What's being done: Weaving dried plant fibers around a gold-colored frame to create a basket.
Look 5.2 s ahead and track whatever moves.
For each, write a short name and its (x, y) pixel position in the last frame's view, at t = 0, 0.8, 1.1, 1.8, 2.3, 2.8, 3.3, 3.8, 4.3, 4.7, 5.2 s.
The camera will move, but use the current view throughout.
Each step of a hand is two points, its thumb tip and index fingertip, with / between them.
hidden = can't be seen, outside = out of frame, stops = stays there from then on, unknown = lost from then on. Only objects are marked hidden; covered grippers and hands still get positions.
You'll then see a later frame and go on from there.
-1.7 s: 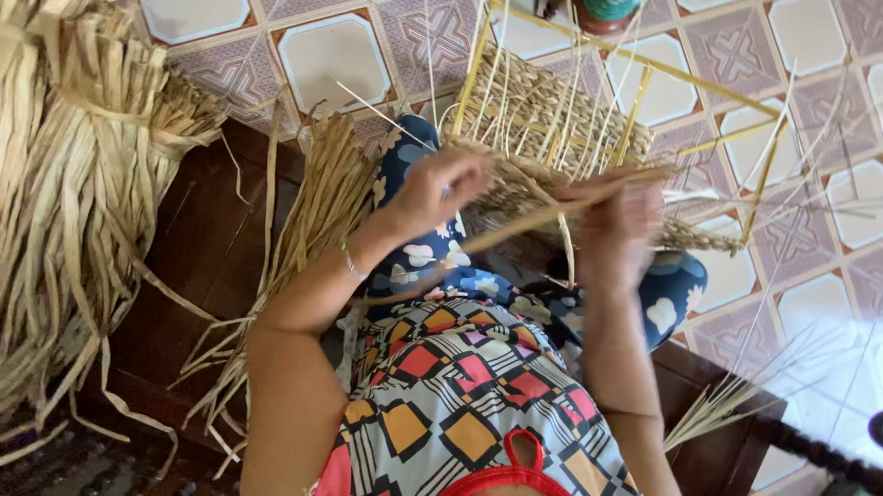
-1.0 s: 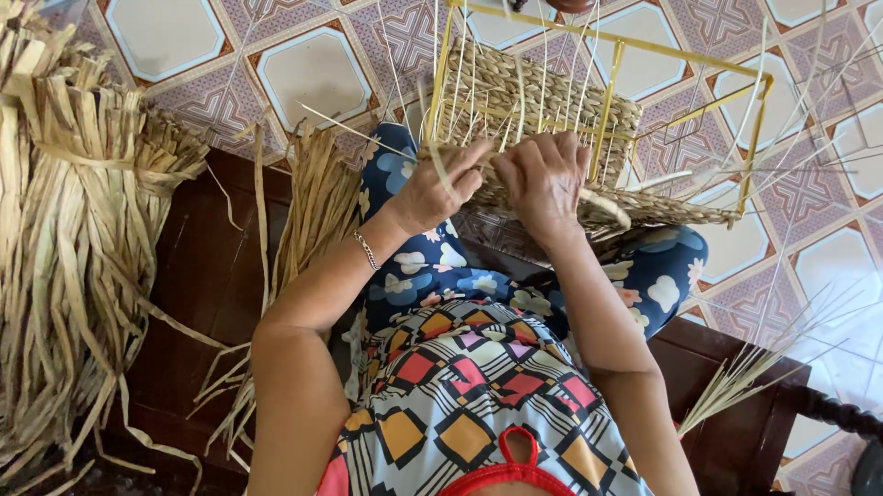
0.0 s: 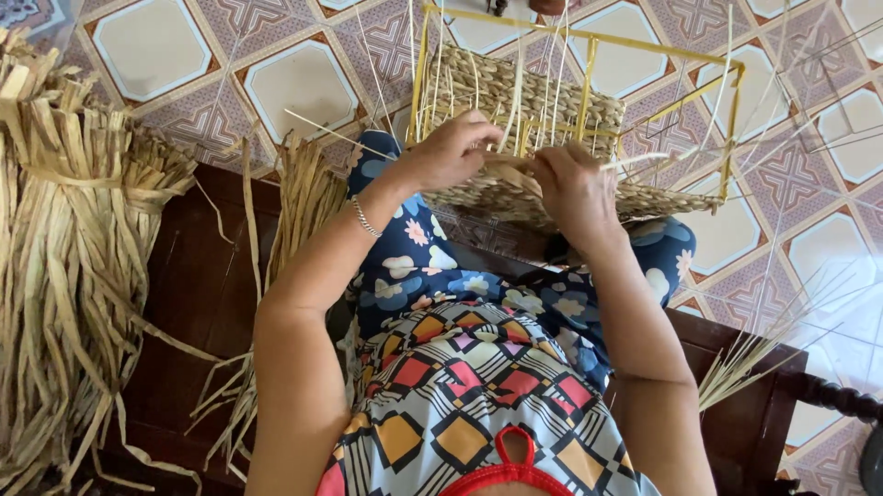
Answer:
woven basket with gold frame: (552, 127) (560, 120) (561, 117) (536, 146) (514, 140) (528, 136) (553, 127) (562, 123) stops
dried fiber strand: (510, 168) (530, 209) (528, 209) (502, 174) (565, 214) (571, 213) (515, 191) (517, 196) (521, 207) (508, 190) (528, 186)
long dried fiber strand: (250, 220) (250, 220) (250, 220) (250, 220) (240, 199) (357, 210) (511, 252) (504, 234) (497, 222) (475, 229) (534, 285)
left hand: (485, 157)/(499, 148) (498, 156)/(483, 158) (501, 160)/(491, 155) (505, 129)/(494, 83) (254, 201)/(244, 196) (356, 217)/(350, 213) (493, 152)/(487, 131) (487, 175)/(482, 178) (492, 180)/(490, 179) (498, 140)/(513, 100) (508, 156)/(515, 153)
right hand: (532, 162)/(541, 159) (534, 166)/(545, 163) (531, 158)/(550, 159) (504, 173)/(503, 162) (493, 176)/(487, 162) (485, 201)/(482, 173) (639, 184)/(634, 175) (533, 154)/(539, 160) (520, 152)/(529, 161) (515, 200)/(543, 194) (554, 210)/(557, 201)

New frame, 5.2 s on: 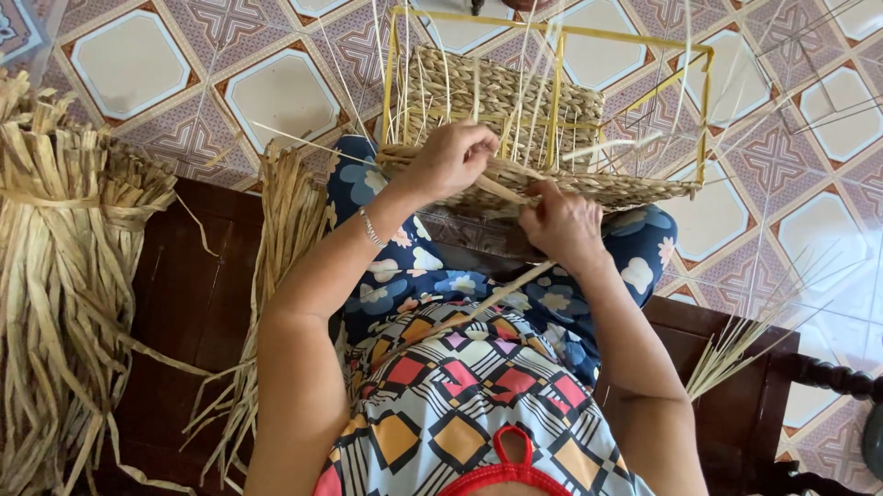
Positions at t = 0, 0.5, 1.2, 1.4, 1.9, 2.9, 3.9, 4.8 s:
dried fiber strand: (502, 189) (529, 190) (528, 154) (537, 151) (541, 164) hidden hidden hidden
long dried fiber strand: (513, 285) (553, 286) (567, 289) (571, 279) (586, 265) (528, 221) (598, 266) (581, 251)
left hand: (480, 161)/(487, 158) (484, 162)/(502, 151) (484, 165)/(489, 171) (486, 185)/(488, 173) (490, 152)/(488, 154) (496, 154)/(489, 138) (493, 173)/(512, 157) (509, 166)/(527, 145)
right hand: (530, 210)/(532, 201) (553, 234)/(558, 214) (549, 152)/(564, 147) (585, 146)/(595, 162) (599, 164)/(610, 173) (519, 195)/(526, 199) (539, 188)/(540, 156) (586, 175)/(604, 180)

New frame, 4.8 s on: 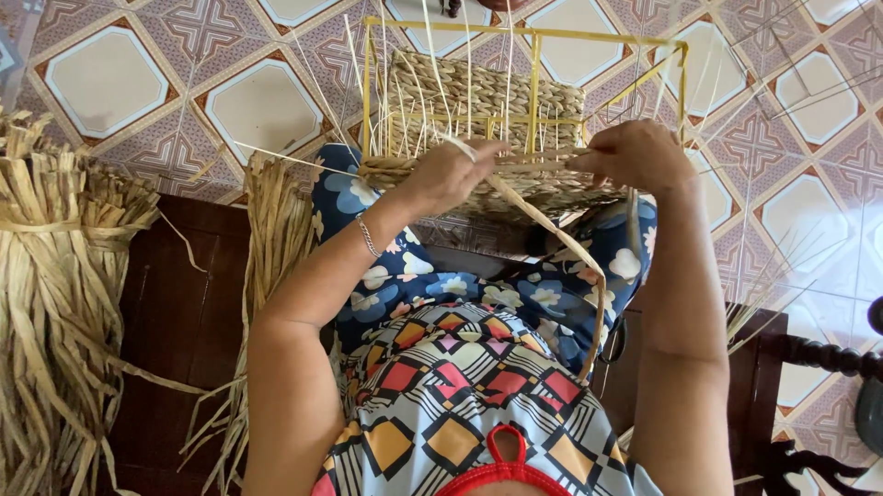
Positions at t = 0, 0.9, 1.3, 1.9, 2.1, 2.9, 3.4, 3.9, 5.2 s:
long dried fiber strand: (568, 241) (536, 209) (542, 194) (554, 196) (574, 192) (623, 224) (553, 198) (635, 251) hidden
left hand: (493, 162)/(509, 140) (499, 153)/(492, 134) (494, 153)/(507, 150) (521, 191)/(508, 175) (517, 178)/(523, 162) (504, 155)/(500, 152) (509, 143)/(521, 123) (511, 182)/(523, 175) (505, 181)/(504, 150)
right hand: (569, 166)/(588, 170) (519, 193)/(531, 182) (551, 208)/(559, 196) (578, 208)/(598, 222) (604, 196)/(619, 217) (527, 167)/(555, 174) (553, 214)/(559, 195) (618, 195)/(586, 185) (543, 122)/(540, 127)

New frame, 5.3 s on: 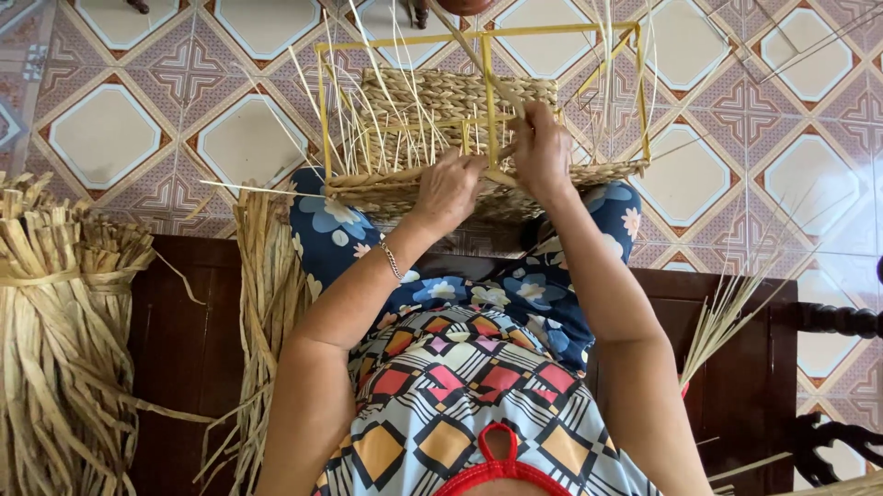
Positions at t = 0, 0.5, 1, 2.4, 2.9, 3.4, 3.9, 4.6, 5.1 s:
woven basket with gold frame: (477, 124) (479, 126) (464, 130) (473, 138) (468, 141) (470, 138) (468, 134) (471, 139) (475, 140)
left hand: (483, 182)/(481, 163) (473, 171)/(482, 171) (446, 174)/(455, 188) (477, 210)/(507, 188) (520, 212)/(510, 198) (500, 207)/(501, 199) (503, 177)/(496, 172) (535, 179)/(525, 180) (512, 217)/(527, 193)
right hand: (519, 119)/(520, 114) (519, 183)/(514, 173) (522, 250)/(516, 258) (549, 204)/(555, 198) (576, 215)/(580, 212) (534, 219)/(542, 206) (532, 209)/(548, 212) (535, 226)/(537, 211) (539, 213)/(540, 205)

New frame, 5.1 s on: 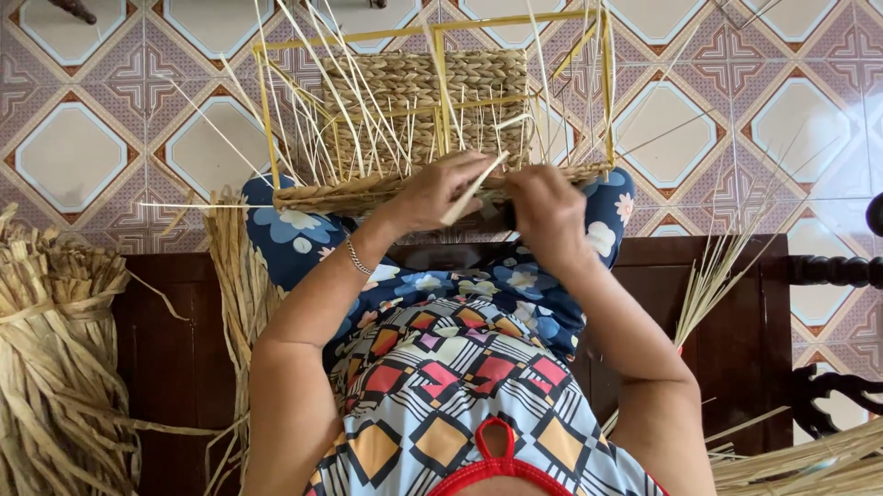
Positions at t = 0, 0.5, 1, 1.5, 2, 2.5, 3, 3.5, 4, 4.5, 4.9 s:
woven basket with gold frame: (436, 117) (437, 114) (434, 121) (431, 110) (431, 114) (405, 114) (412, 125) (412, 122) (415, 104) (421, 112) (413, 123)
left hand: (484, 193)/(496, 167) (510, 189)/(497, 178) (507, 188)/(505, 170) (497, 142)/(487, 136) (488, 131)/(483, 122) (467, 134)/(465, 125) (228, 157)/(190, 150) (220, 171)/(247, 168) (230, 151)/(252, 152) (254, 135)/(272, 148) (257, 135)/(263, 139)
right hand: (510, 185)/(510, 177) (535, 188)/(534, 182) (518, 181)/(527, 174) (513, 170)/(531, 173) (572, 158)/(589, 162) (550, 173)/(564, 180) (554, 175)/(570, 188) (572, 193)/(583, 209) (562, 170)/(578, 182) (560, 165)/(573, 178) (549, 158)/(562, 173)

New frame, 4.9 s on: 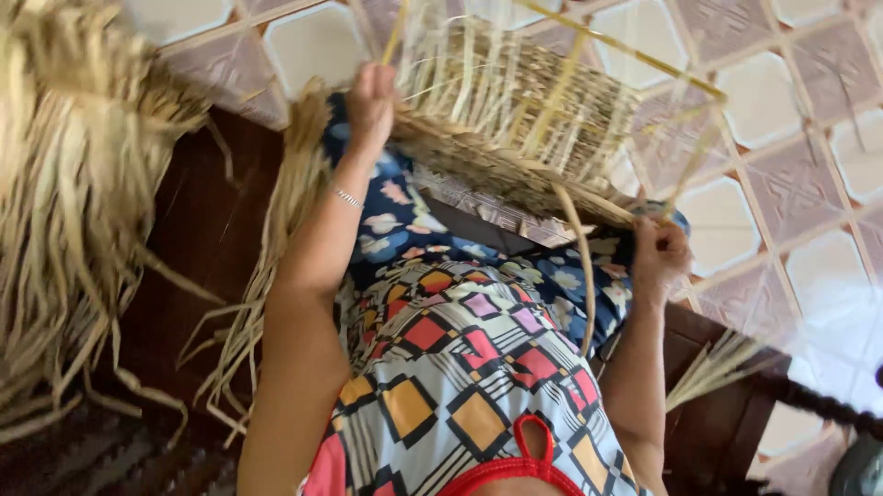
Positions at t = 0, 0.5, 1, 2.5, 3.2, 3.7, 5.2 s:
woven basket with gold frame: (531, 124) (539, 119) (524, 115) (548, 126) (554, 132) stops
small bunch of dried fibers: (292, 200) (303, 222) (281, 212) (407, 270) stops
left hand: (388, 67)/(388, 72) (287, 151)/(278, 151) (285, 171)/(280, 169) (539, 219)/(546, 193) (563, 222)/(577, 206) (582, 189)/(598, 158) (585, 234)/(584, 222)
right hand: (645, 218)/(650, 237) (645, 218)/(654, 228) (628, 223)/(630, 225) outside (573, 212)/(590, 220) (577, 269)/(604, 251) (602, 225)/(632, 238)

